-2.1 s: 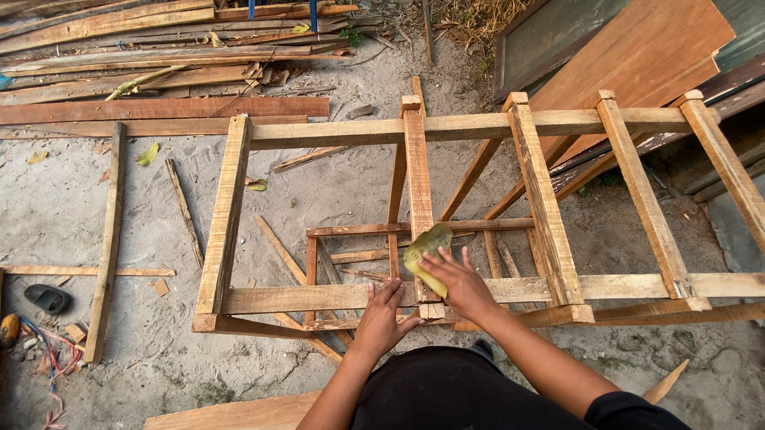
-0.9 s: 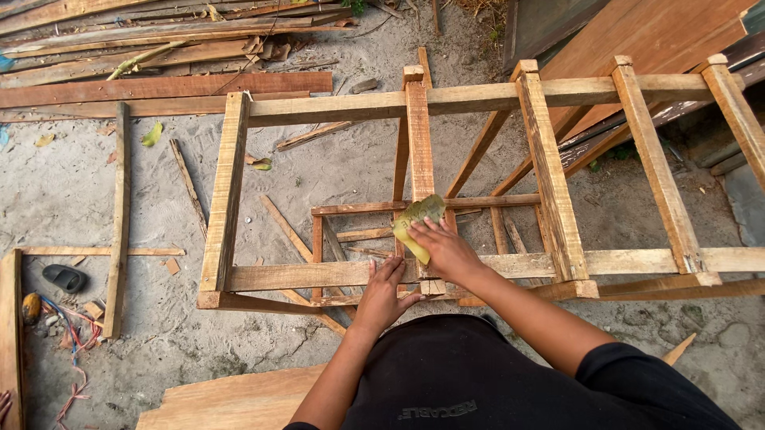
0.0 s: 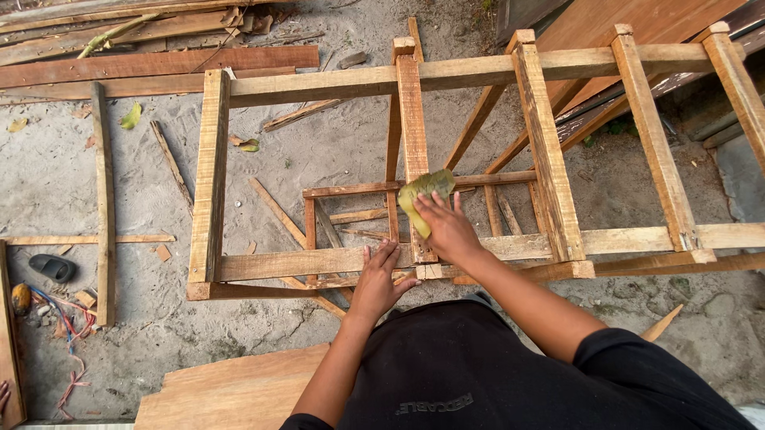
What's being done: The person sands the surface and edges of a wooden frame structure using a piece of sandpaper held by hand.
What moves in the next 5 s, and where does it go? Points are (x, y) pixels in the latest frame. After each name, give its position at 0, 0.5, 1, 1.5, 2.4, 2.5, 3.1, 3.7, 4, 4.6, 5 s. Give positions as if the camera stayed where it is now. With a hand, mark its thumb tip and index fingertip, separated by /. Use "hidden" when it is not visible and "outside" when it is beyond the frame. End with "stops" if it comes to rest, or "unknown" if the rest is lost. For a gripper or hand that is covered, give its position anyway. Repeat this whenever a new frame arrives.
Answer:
yellow-green sandpaper sheet: (424, 199) (414, 226) (426, 188) (415, 219) (416, 206) (432, 186) (431, 183) (430, 222) (418, 236) (389, 252) (383, 244)
left hand: (418, 283)/(398, 245) (417, 283)/(398, 245) (417, 283)/(397, 245) (415, 281)/(397, 244) (422, 279)/(401, 243) (422, 279)/(401, 243) (427, 279)/(405, 242) (426, 278)/(405, 241) (426, 281)/(402, 244) (364, 283)/(334, 255) (360, 286)/(332, 258)
right hand: (430, 232)/(414, 205) (430, 239)/(406, 212) (421, 225)/(406, 195) (427, 235)/(407, 210) (437, 219)/(409, 200) (438, 214)/(416, 192) (433, 220)/(418, 191) (447, 241)/(420, 225) (430, 260)/(412, 240) (405, 263)/(381, 250) (396, 261)/(376, 248)

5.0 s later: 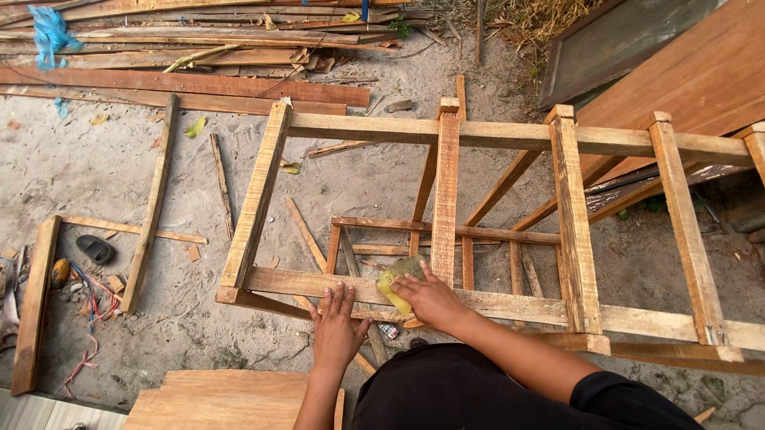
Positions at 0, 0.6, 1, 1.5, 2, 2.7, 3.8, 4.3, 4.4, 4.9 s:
yellow-green sandpaper sheet: (400, 282) (402, 282) (397, 294) (397, 299) (401, 286) (410, 293) (414, 295) (381, 296) (367, 298) (396, 294)
left hand: (371, 319)/(349, 286) (370, 320)/(347, 286) (365, 323)/(348, 288) (359, 327)/(353, 291) (355, 326)/(354, 291) (356, 327)/(359, 302) (339, 322)/(338, 286) (321, 325)/(328, 292) stops
right hand: (410, 301)/(392, 284) (413, 307)/(392, 290) (414, 310)/(386, 299) (421, 306)/(388, 306) (416, 305)/(391, 294) (414, 311)/(391, 288) (419, 320)/(396, 291) (389, 324)/(371, 293) (384, 323)/(364, 296) (394, 323)/(380, 293)

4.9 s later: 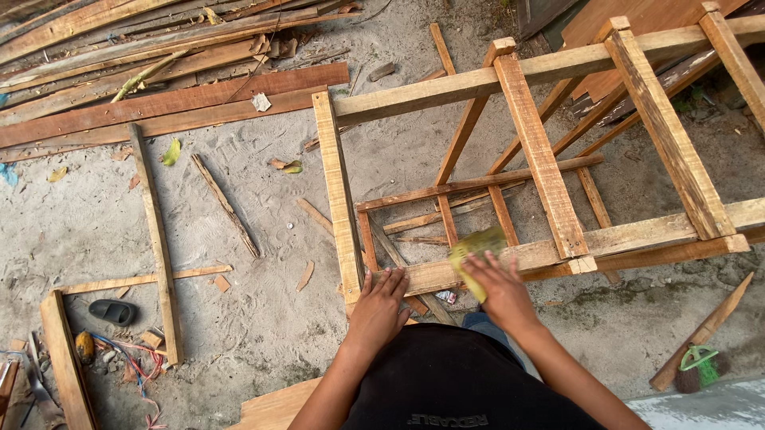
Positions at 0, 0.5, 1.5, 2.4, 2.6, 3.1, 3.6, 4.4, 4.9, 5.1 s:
yellow-green sandpaper sheet: (476, 259) (469, 255) (472, 252) (446, 267) (520, 247) (523, 250) (523, 250) (459, 260) (448, 266) (527, 251)
right hand: (482, 287)/(460, 263) (478, 284)/(455, 259) (484, 285)/(459, 256) (470, 296)/(438, 272) (519, 272)/(503, 244) (520, 279)/(506, 246) (528, 277)/(508, 248) (480, 288)/(452, 266) (471, 290)/(440, 274) (538, 277)/(509, 251)

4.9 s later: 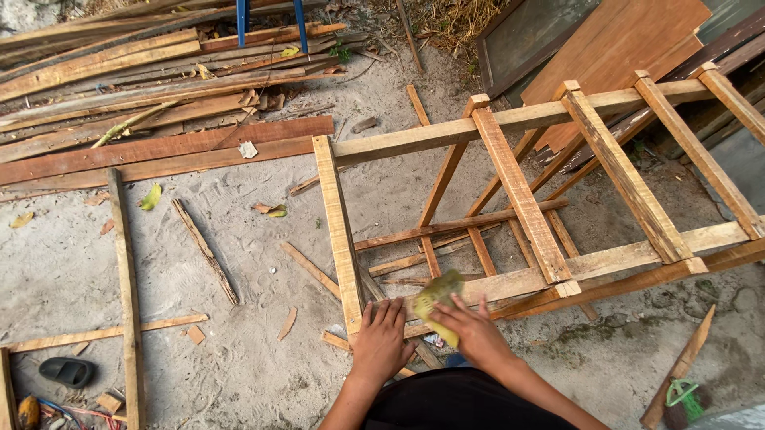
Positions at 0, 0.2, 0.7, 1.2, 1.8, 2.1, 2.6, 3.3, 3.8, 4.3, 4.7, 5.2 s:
yellow-green sandpaper sheet: (438, 303) (512, 286) (408, 294) (394, 306) (400, 299) (399, 297) (400, 302) (396, 308) (400, 298) (403, 294) (399, 305) (407, 296)
left hand: (417, 343)/(401, 306) (406, 341)/(389, 309) (379, 350)/(361, 305) (376, 351)/(362, 300) (374, 353)/(366, 299) (376, 355)/(367, 299) (378, 356)/(370, 302) stops
right hand: (462, 327)/(430, 312) (524, 312)/(495, 287) (424, 318)/(395, 310) (417, 316)/(386, 318) (427, 319)/(390, 317) (417, 323)/(387, 315) (428, 319)/(389, 320) (423, 318)/(388, 318) (423, 316)/(389, 316) (423, 316)/(388, 313) (429, 314)/(390, 318) (429, 321)/(398, 313)

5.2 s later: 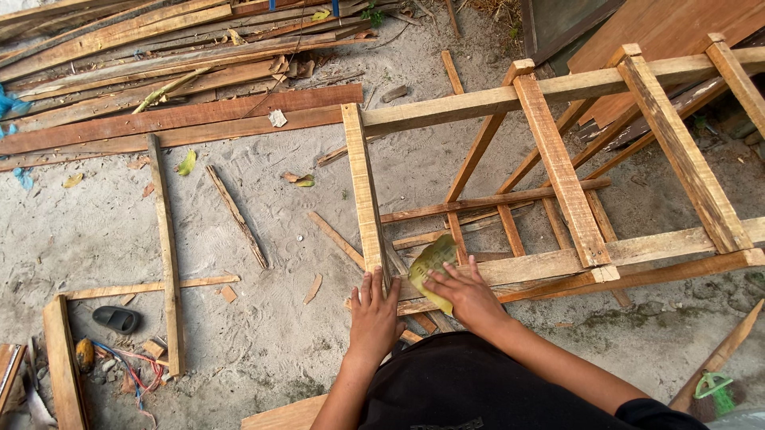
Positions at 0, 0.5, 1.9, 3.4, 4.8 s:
yellow-green sandpaper sheet: (433, 270) (433, 267) (464, 267) (464, 277) (463, 275)
right hand: (454, 296)/(422, 286) (451, 296)/(422, 283) (476, 298)/(448, 285) (483, 296)/(455, 282) (483, 298)/(458, 284)

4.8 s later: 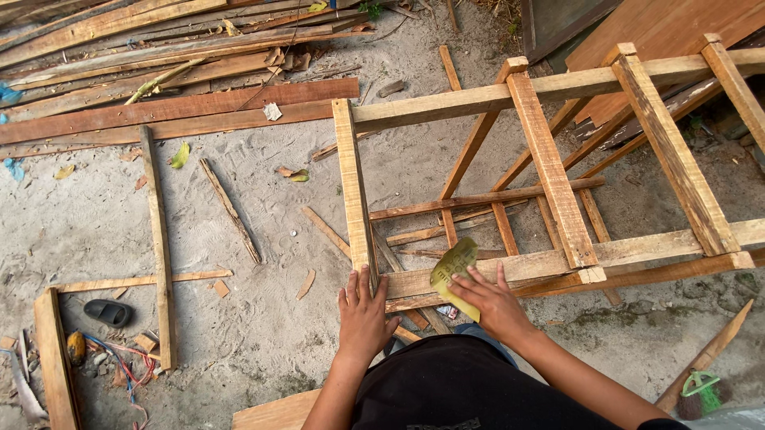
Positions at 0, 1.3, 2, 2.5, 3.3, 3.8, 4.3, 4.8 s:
yellow-green sandpaper sheet: (454, 274) (494, 260) (517, 262) (516, 269) (511, 263) (492, 269) (474, 274) (463, 269)
right hand: (473, 296)/(448, 282) (499, 292)/(479, 268) (516, 289)/(502, 266) (529, 297)/(508, 270) (514, 291)/(498, 268) (509, 292)/(489, 271) (488, 292)/(469, 276) (471, 290)/(456, 276)

